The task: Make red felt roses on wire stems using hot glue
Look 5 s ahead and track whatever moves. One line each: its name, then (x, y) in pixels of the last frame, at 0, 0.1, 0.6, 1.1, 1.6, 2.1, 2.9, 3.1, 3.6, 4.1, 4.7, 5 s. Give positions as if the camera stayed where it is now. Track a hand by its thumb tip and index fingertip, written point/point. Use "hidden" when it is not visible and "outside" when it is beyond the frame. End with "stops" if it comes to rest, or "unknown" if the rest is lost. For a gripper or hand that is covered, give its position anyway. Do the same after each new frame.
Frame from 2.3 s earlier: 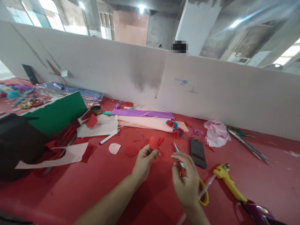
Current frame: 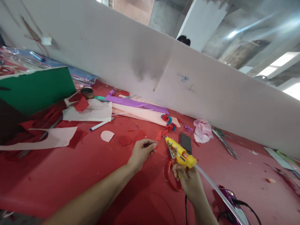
yellow hot glue gun: (181, 154) (181, 155) (180, 155) (178, 156) (215, 166) (206, 167) (210, 169) stops
red rose on wire stem: (165, 133) (165, 133) (163, 134) (162, 132) (161, 130) (159, 127) (157, 126) (158, 127) (157, 127) (163, 133) (161, 131) (159, 130)
red felt petal: (159, 135) (159, 135) (158, 135) (158, 137) (156, 133) (154, 131) (161, 135) (164, 137) stops
left hand: (158, 144)/(158, 145) (158, 144)/(158, 145) (158, 143)/(157, 145) (158, 144)/(156, 145) (156, 142)/(155, 141) (154, 139)/(153, 138) (155, 139)/(153, 138) (156, 140)/(155, 139) (156, 140)/(154, 140) (159, 143)/(158, 145) (157, 142)/(156, 144) (158, 143)/(154, 144)
right hand: (177, 162)/(172, 162) (176, 162)/(172, 163) (174, 163)/(172, 165) (174, 164)/(170, 166) (209, 169)/(208, 170) (202, 166)/(204, 167) (159, 137)/(158, 136) (161, 142)/(160, 141) (164, 143)/(162, 141) (164, 143)/(163, 143) (164, 143)/(162, 142) (162, 143)/(160, 142)

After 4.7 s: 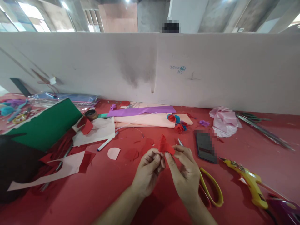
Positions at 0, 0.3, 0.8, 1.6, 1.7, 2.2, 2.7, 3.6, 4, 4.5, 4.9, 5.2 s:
red rose on wire stem: (163, 140) (161, 141) (160, 142) (161, 147) (160, 148) (159, 151) (157, 148) (163, 149) (158, 151) (160, 148) (164, 145) (162, 143)
red felt petal: (168, 148) (168, 149) (165, 150) (164, 153) (164, 154) hidden hidden hidden hidden hidden hidden hidden
left hand: (160, 155)/(161, 157) (161, 157)/(158, 158) (159, 154)/(159, 158) (163, 157)/(161, 167) (162, 158)/(161, 168) (161, 163)/(161, 167) (162, 158)/(159, 156) (162, 158)/(160, 155) (156, 156)/(157, 149) (158, 155)/(156, 147) (162, 156)/(160, 149) (162, 156)/(160, 151)
right hand: (169, 155)/(167, 155) (166, 156)/(163, 155) (164, 155)/(162, 155) (166, 157)/(163, 155) (166, 157)/(163, 155) (163, 161)/(162, 159) (163, 158)/(162, 155) (161, 157)/(162, 155) (158, 159)/(157, 158) (160, 158)/(162, 156) (162, 155)/(163, 153) (162, 153)/(165, 152)

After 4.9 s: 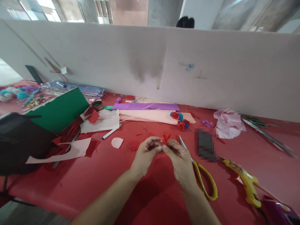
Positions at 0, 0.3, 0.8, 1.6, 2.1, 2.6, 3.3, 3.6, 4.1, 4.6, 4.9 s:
yellow hot glue gun: (243, 174) (243, 174) (243, 174) (245, 178) (242, 180) (235, 184) (189, 150) (185, 150) (184, 151) (185, 151) (188, 149)
red rose on wire stem: (165, 138) (164, 136) (163, 136) (160, 135) (161, 137) (165, 138) (159, 134) (158, 134) (160, 136) stops
left hand: (163, 147)/(161, 141) (163, 147)/(161, 143) (162, 147)/(159, 143) (160, 146)/(156, 143) (160, 150)/(157, 146) (163, 152)/(160, 148) (159, 145)/(157, 142) (158, 143)/(156, 141) (159, 145)/(158, 142) stops
right hand: (163, 146)/(164, 145) (163, 145)/(166, 144) (164, 147)/(163, 147) (245, 186)/(251, 189) unknown

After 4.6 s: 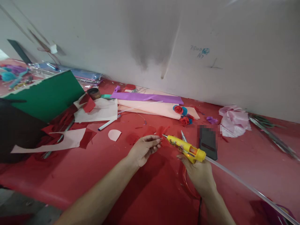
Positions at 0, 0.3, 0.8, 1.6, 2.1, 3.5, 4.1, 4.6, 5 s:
yellow hot glue gun: (189, 149) (193, 148) (233, 175) (239, 179) (242, 181) stops
red rose on wire stem: (162, 132) (161, 132) (158, 128) (164, 134) (167, 135) (178, 149) (176, 145) (171, 141) (173, 141)
left hand: (160, 141)/(159, 139) (159, 141)/(158, 139) (156, 138)/(156, 135) (162, 144)/(160, 141) (167, 147)/(163, 144) (170, 152)/(168, 153) (170, 151)/(166, 153) (172, 153)/(166, 150) (172, 154)/(170, 153)
right hand: (179, 153)/(178, 151) (184, 153)/(182, 151) (232, 187)/(231, 179) unknown

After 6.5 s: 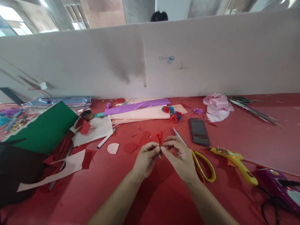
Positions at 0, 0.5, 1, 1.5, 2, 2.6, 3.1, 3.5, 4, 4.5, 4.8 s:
red rose on wire stem: (160, 137) (161, 139) (162, 140) (161, 142) (162, 138) (155, 138) (156, 139) (163, 140) (163, 139) (156, 142) (155, 143)
left hand: (162, 148)/(160, 148) (164, 151)/(161, 151) (163, 151)/(161, 151) (163, 153)/(161, 152) (164, 147)/(163, 142) (158, 144)/(159, 143) (157, 145)/(153, 132) (162, 148)/(152, 132) (152, 142)/(154, 136) (150, 143)/(153, 143) (150, 144)/(152, 147)
right hand: (163, 147)/(163, 147) (164, 147)/(164, 145) (164, 149)/(164, 148) (162, 150)/(161, 148) (164, 146)/(163, 144) (163, 148)/(161, 147) (166, 146)/(165, 147) (161, 146)/(161, 144) (162, 147)/(158, 147) (158, 150)/(157, 157) (158, 149)/(157, 156)

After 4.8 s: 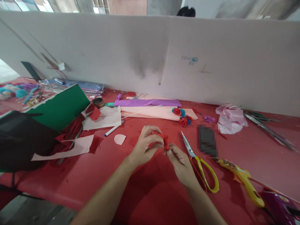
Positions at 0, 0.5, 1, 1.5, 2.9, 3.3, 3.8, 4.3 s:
red rose on wire stem: (166, 142) (166, 142) (165, 143) (165, 144) (163, 148) (167, 146) (169, 144) (172, 142)
left hand: (161, 142)/(163, 146) (160, 142)/(163, 142) (158, 141)/(161, 147) (163, 146)/(163, 147) (161, 145)/(160, 148) (162, 144)/(163, 140) (172, 153)/(174, 154) (166, 145)/(166, 150)
right hand: (168, 149)/(165, 156) (168, 150)/(166, 157) (168, 152)/(165, 159) (167, 152)/(165, 159) (167, 157)/(166, 166) (168, 155)/(166, 163) (169, 151)/(168, 152) (178, 148)/(178, 144)

